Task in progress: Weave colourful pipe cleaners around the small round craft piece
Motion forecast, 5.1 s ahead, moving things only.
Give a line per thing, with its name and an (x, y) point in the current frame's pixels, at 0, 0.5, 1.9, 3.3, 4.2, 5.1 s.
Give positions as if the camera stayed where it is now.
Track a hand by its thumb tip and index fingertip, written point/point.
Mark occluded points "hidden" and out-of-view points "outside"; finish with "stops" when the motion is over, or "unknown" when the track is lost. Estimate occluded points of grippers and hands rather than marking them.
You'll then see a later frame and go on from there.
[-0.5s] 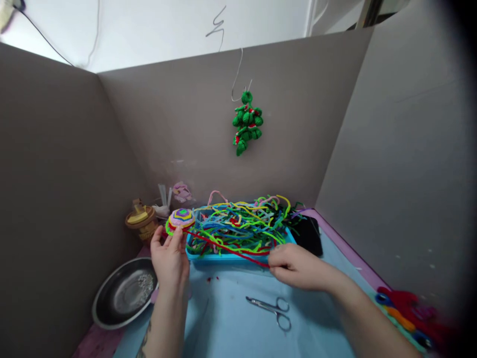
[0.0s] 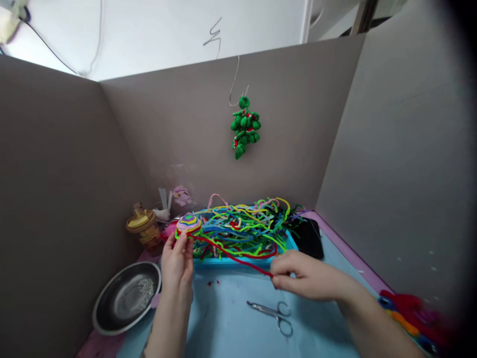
round multicoloured woven craft piece: (189, 225) (210, 228) (238, 237) (240, 237) (243, 241) (245, 242)
red pipe cleaner: (235, 259) (229, 270) (266, 272) (266, 265) (249, 250) (248, 247)
left hand: (186, 234)/(178, 233) (209, 236)/(196, 233) (234, 244)/(222, 237) (242, 247)/(222, 231) (246, 263)/(238, 239) (248, 258)/(237, 236)
right hand: (276, 283)/(284, 294) (236, 299)/(229, 289) (254, 251)/(250, 253) (254, 259)/(257, 253) (252, 256)/(249, 259) (257, 254)/(247, 253)

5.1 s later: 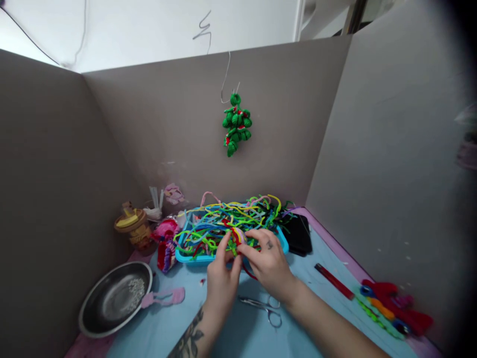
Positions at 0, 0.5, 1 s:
round multicoloured woven craft piece: (236, 239) (244, 246) (246, 245)
red pipe cleaner: (238, 244) (257, 253) (266, 235)
left hand: (238, 255)/(228, 233) (247, 262)/(239, 236) (244, 256)/(234, 237)
right hand: (248, 250)/(238, 249) (272, 239)/(267, 240) (289, 245)/(296, 232)

